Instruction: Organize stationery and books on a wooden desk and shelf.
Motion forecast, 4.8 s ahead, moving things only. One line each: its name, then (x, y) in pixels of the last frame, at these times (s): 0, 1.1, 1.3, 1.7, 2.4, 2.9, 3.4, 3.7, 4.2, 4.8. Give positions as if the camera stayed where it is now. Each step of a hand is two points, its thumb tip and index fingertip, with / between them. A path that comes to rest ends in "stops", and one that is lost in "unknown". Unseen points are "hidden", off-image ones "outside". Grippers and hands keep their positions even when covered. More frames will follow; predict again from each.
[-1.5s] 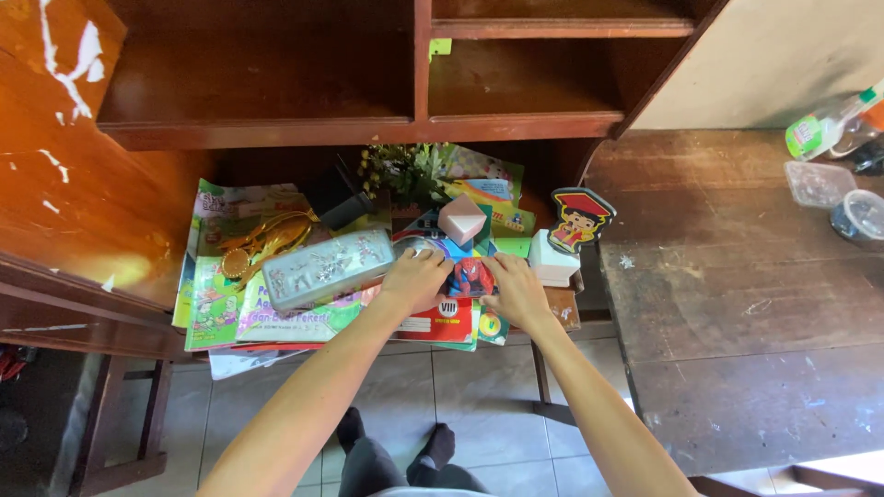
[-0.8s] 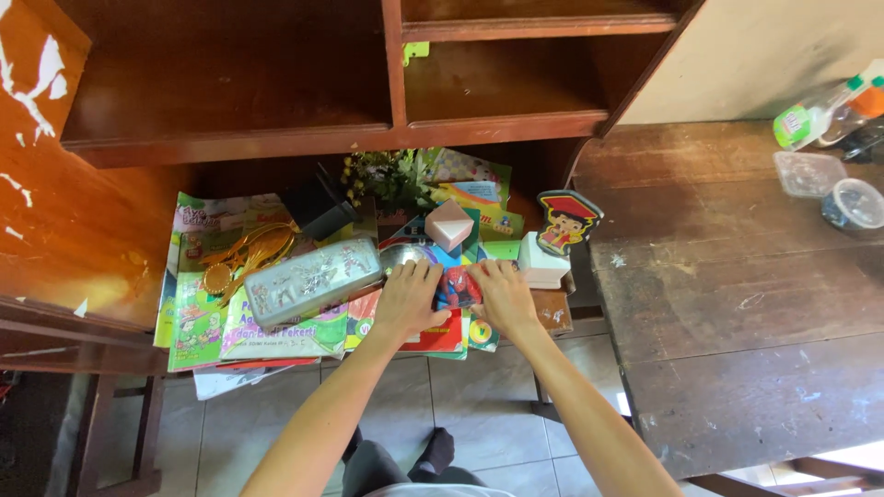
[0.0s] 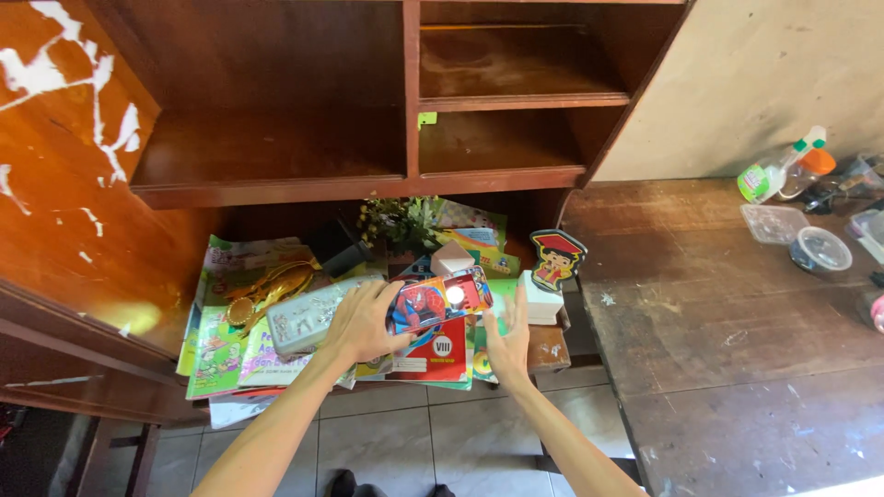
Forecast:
red Spider-Man pencil case: (437, 300) (437, 302) (431, 309) (434, 306) (449, 294) (446, 289) (361, 274) (309, 291) (301, 297) (317, 285)
left hand: (408, 339)/(399, 283) (417, 322)/(418, 295) (411, 291)/(406, 291) (402, 266)/(399, 271) (437, 326)/(432, 282) (442, 317)/(431, 280) (364, 315)/(355, 288) (299, 330)/(292, 312) (288, 320)/(278, 305) (318, 311)/(306, 284)
right hand: (486, 313)/(520, 282) (435, 317)/(429, 299) (438, 323)/(432, 306) (451, 318)/(444, 303) (452, 312)/(445, 297) (440, 301)/(441, 282) (371, 306)/(373, 252) (330, 319)/(318, 264) (329, 318)/(307, 268) (351, 309)/(350, 257)

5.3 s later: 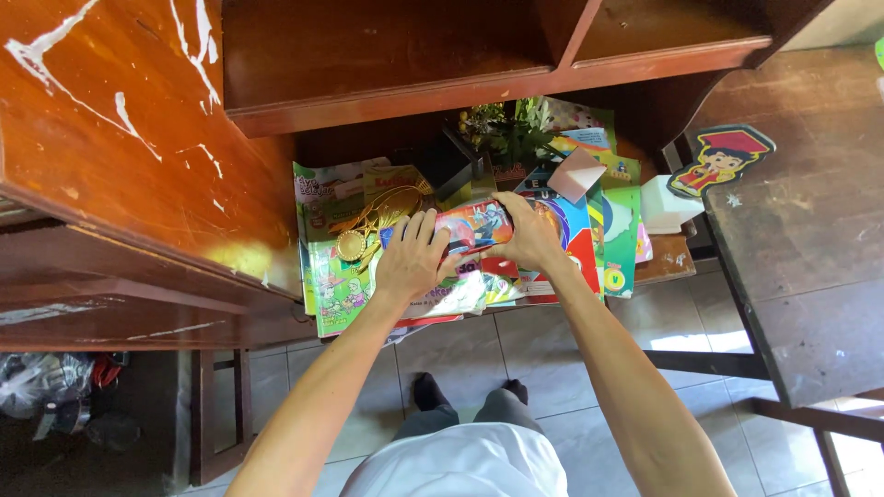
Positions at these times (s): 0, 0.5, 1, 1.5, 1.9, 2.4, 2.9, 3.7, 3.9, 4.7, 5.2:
red Spider-Man pencil case: (456, 229) (454, 230) (457, 232) (455, 234) (454, 231) (451, 230) (455, 232) (457, 227) (458, 226) (456, 230) (425, 242)
left hand: (457, 257)/(440, 233) (454, 254)/(440, 231) (453, 245)/(438, 229) (451, 199)/(441, 208) (449, 180)/(438, 195) (448, 181)/(438, 199) (454, 231)/(443, 215) (454, 255)/(442, 230) (455, 255)/(446, 230) (448, 264)/(442, 234) (405, 278)/(397, 214)
right hand: (484, 257)/(495, 193) (479, 264)/(497, 190) (480, 261)/(509, 188) (484, 258)/(505, 193) (483, 255)/(518, 179) (482, 255)/(507, 178) (480, 251)/(508, 181) (482, 253)/(503, 184) (482, 252)/(502, 185) (483, 254)/(503, 189) (466, 266)/(442, 205)

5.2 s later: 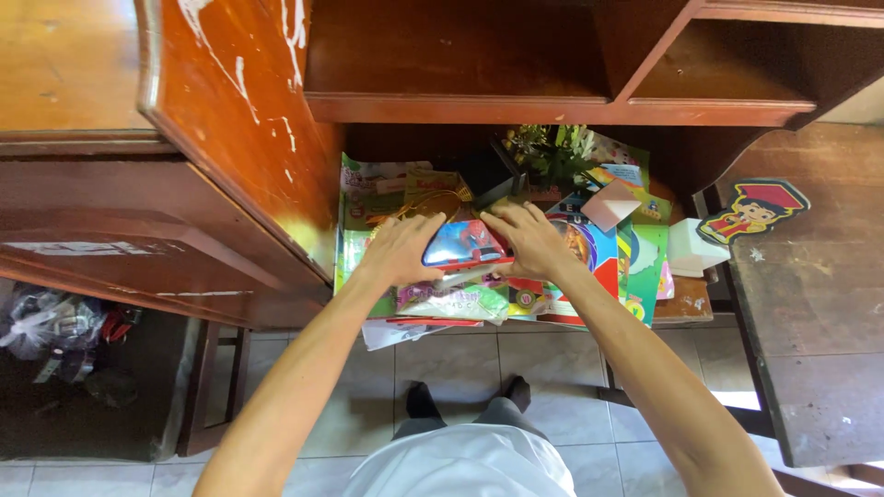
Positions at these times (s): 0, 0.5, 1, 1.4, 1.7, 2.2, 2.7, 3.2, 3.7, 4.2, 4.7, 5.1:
red Spider-Man pencil case: (461, 246) (446, 247) (518, 244) (596, 264) (607, 263) (615, 246) (696, 212) (725, 157) (711, 143) (713, 128) (723, 108) (714, 105)
left hand: (437, 278)/(439, 215) (421, 280)/(420, 220) (487, 269)/(517, 218) (554, 280)/(599, 237) (559, 279)/(609, 235) (564, 263)/(616, 216) (660, 246)/(703, 183) (692, 187)/(720, 135) (688, 167)/(707, 128) (704, 148)/(692, 124) (718, 167)/(717, 115) (706, 167)/(702, 111)
right hand: (497, 276)/(484, 213) (483, 275)/(469, 217) (540, 278)/(540, 213) (598, 307)/(626, 241) (605, 301)/(635, 238) (624, 286)/(641, 220) (722, 247)/(727, 176) (745, 190)/(764, 138) (735, 178)/(748, 128) (729, 168)/(743, 122) (734, 169)/(756, 110) (729, 175)/(760, 109)

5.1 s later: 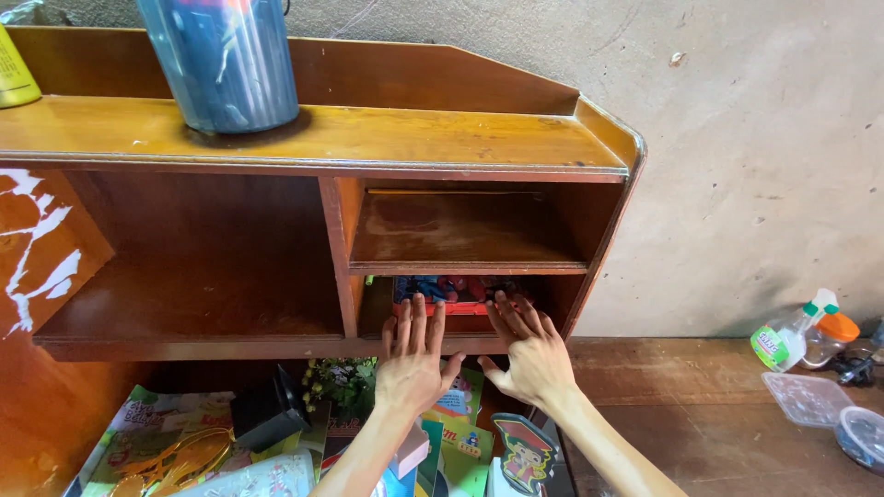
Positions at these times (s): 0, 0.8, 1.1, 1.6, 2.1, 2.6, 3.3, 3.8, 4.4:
red Spider-Man pencil case: (457, 294) (462, 287) (462, 284) (457, 263) stops
gray translucent pencil case: (249, 482) (249, 482) (249, 482) (249, 482) (249, 482) (249, 482) (243, 443) (256, 440) (288, 452)
left hand: (462, 354)/(436, 301) (462, 358)/(432, 290) (468, 354)/(432, 286) (446, 373)/(431, 297) (294, 431)/(315, 383) (163, 456)/(165, 424) (183, 494)/(199, 436) outside/(229, 422) outside/(257, 437)
right hand: (485, 362)/(493, 298) (475, 351)/(495, 283) (474, 348)/(495, 281) (475, 351)/(480, 288) (377, 400)/(360, 339) (266, 428)/(245, 363) (297, 467)/(288, 418) (297, 474)/(307, 412) outside/(328, 454)

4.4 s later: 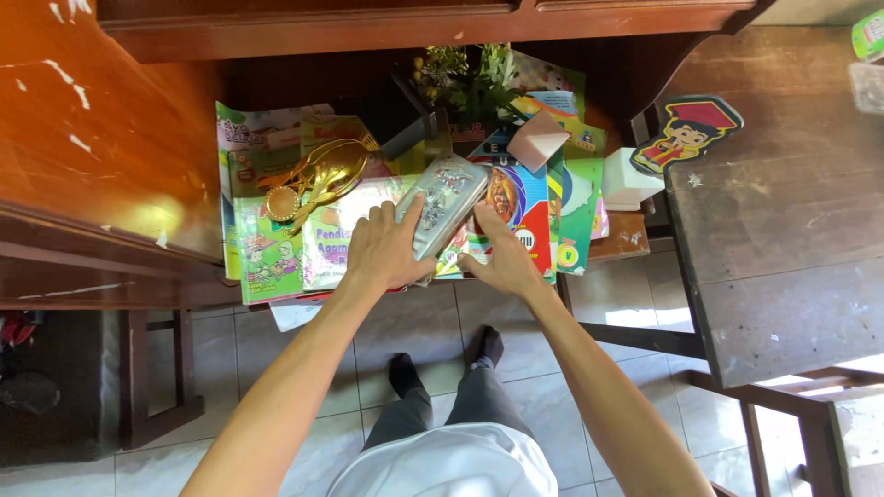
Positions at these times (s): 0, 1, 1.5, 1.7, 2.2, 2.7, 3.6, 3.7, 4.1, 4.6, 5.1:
gray translucent pencil case: (439, 208) (431, 220) (439, 218) (441, 217) (440, 219) (438, 216) (478, 200) (492, 222) (601, 234) (663, 215) (771, 211)
left hand: (428, 266)/(413, 196) (408, 252)/(405, 201) (433, 278)/(424, 215) (435, 278)/(426, 215) (434, 281)/(424, 218) (435, 283)/(423, 216) (431, 281)/(457, 181) (436, 300)/(476, 189) (508, 291)/(556, 203) (582, 256)/(652, 179) (678, 243)/(755, 183)
right hand: (463, 260)/(480, 206) (461, 268)/(482, 209) (464, 268)/(485, 207) (462, 270)/(487, 206) (461, 270)/(482, 207) (466, 265)/(484, 209) (519, 218)/(506, 174) (533, 211)/(521, 175) (634, 255)/(660, 197) (690, 257)/(713, 186) (784, 259)/(780, 141)

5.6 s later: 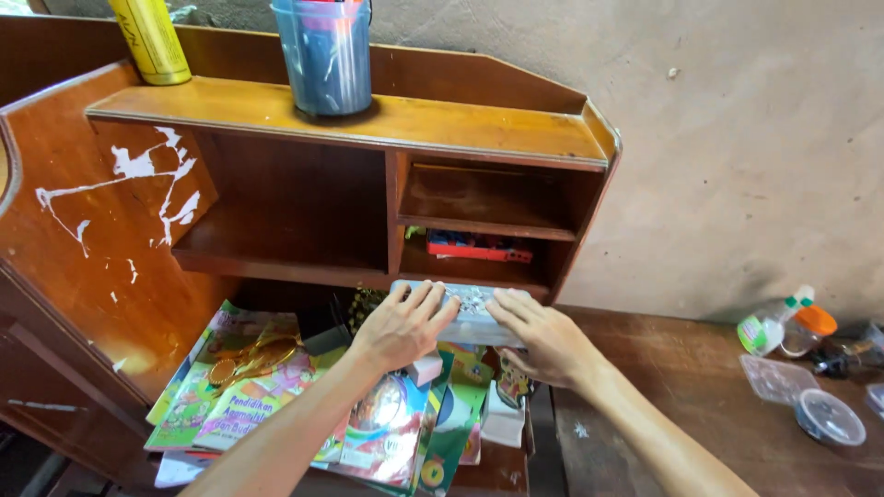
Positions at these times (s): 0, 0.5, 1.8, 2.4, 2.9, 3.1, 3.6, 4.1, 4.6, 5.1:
gray translucent pencil case: (467, 312) (478, 312) (472, 264) (474, 255) (472, 231) stops
left hand: (434, 338)/(453, 297) (446, 319)/(463, 296) (446, 272)/(455, 255) (461, 284)/(458, 257) (444, 303)/(454, 283) (446, 303)/(459, 280) (423, 333)/(418, 323) (325, 379)/(319, 370) (263, 343)/(260, 326) (256, 316)/(256, 289)
right hand: (506, 355)/(492, 303) (515, 341)/(506, 305) (503, 283)/(501, 262) (510, 282)/(501, 264) (516, 296)/(505, 275) (512, 297)/(499, 263) (500, 338)/(480, 293) (429, 372)/(405, 334) (337, 346)/(317, 315) (308, 315)/(291, 289)

